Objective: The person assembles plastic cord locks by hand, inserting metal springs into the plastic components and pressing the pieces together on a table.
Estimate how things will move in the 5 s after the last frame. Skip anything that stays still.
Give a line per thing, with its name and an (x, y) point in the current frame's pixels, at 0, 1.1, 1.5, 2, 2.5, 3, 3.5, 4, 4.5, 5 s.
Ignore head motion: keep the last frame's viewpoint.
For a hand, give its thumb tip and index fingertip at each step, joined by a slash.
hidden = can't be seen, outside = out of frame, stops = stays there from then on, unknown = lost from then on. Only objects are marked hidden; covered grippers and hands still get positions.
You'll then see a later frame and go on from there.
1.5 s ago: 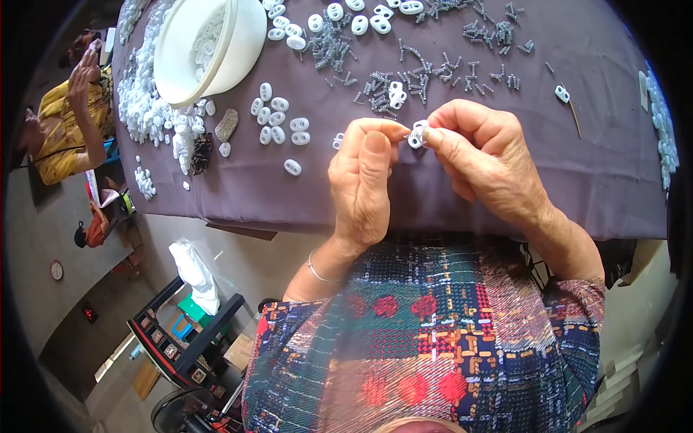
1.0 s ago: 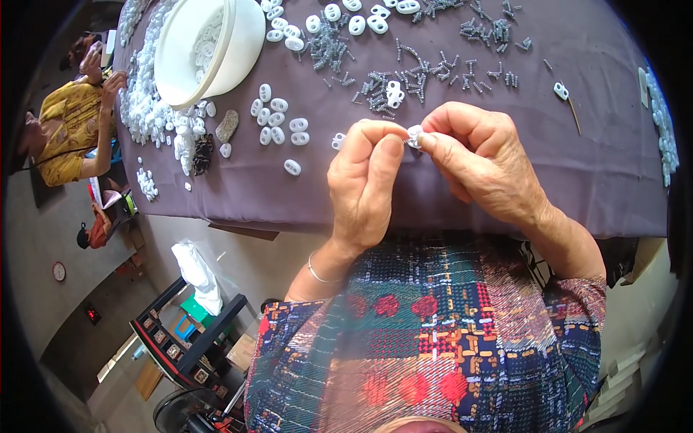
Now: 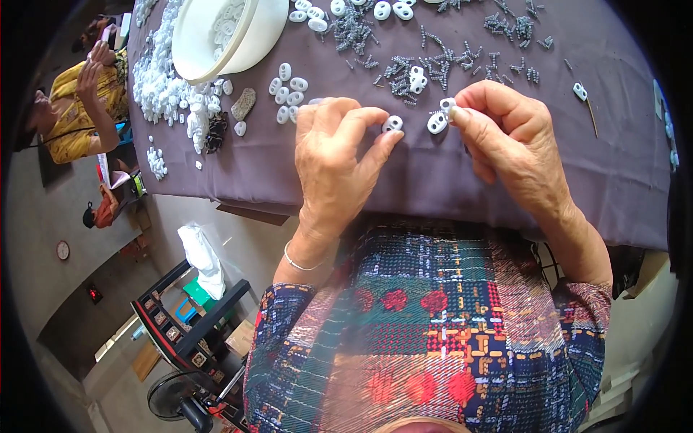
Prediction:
white oval cord lock housing: (393, 124) (411, 143) (412, 143) (414, 144) (417, 144) (417, 143) (419, 143) (419, 143) (423, 138) (429, 135)
small white cord lock plunger: (447, 105) (435, 134) (435, 135) (434, 137) (435, 137) (431, 139) (431, 139) (429, 141) (432, 137) (437, 127)
left hand: (387, 135)/(377, 118) (401, 143)/(401, 130) (403, 144)/(402, 132) (407, 145)/(405, 134) (407, 146)/(407, 133) (410, 146)/(408, 134) (412, 146)/(412, 133) (412, 149)/(410, 137) (417, 144)/(416, 135) (412, 131)/(412, 124)
right hand: (455, 112)/(454, 117) (446, 137)/(449, 143) (447, 140)/(452, 142) (447, 139)/(452, 142) (449, 140)/(453, 143) (446, 141)/(450, 143) (442, 143)/(447, 146) (441, 145)/(446, 144) (442, 139)/(442, 144) (443, 156)/(443, 123)

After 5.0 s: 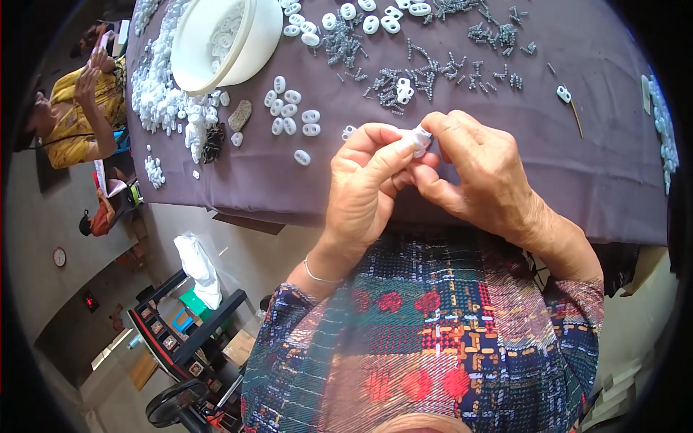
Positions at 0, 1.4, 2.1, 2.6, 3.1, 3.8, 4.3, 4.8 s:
white oval cord lock housing: (416, 142) (421, 165) (418, 167) (422, 171) (420, 165) (416, 163) hidden hidden
left hand: (399, 139)/(400, 133) (412, 163)/(418, 160) (414, 168)/(417, 165) (418, 174)/(422, 173) (415, 167)/(418, 165) (408, 160)/(413, 158) (165, 43)/(165, 39) (354, 139)/(346, 129)
right hand: (430, 161)/(429, 130) (428, 177)/(435, 159) (432, 182)/(431, 162) (431, 186)/(440, 179) (433, 178)/(435, 168) (433, 179)/(430, 160) (445, 142)/(432, 126) (443, 148)/(431, 134)

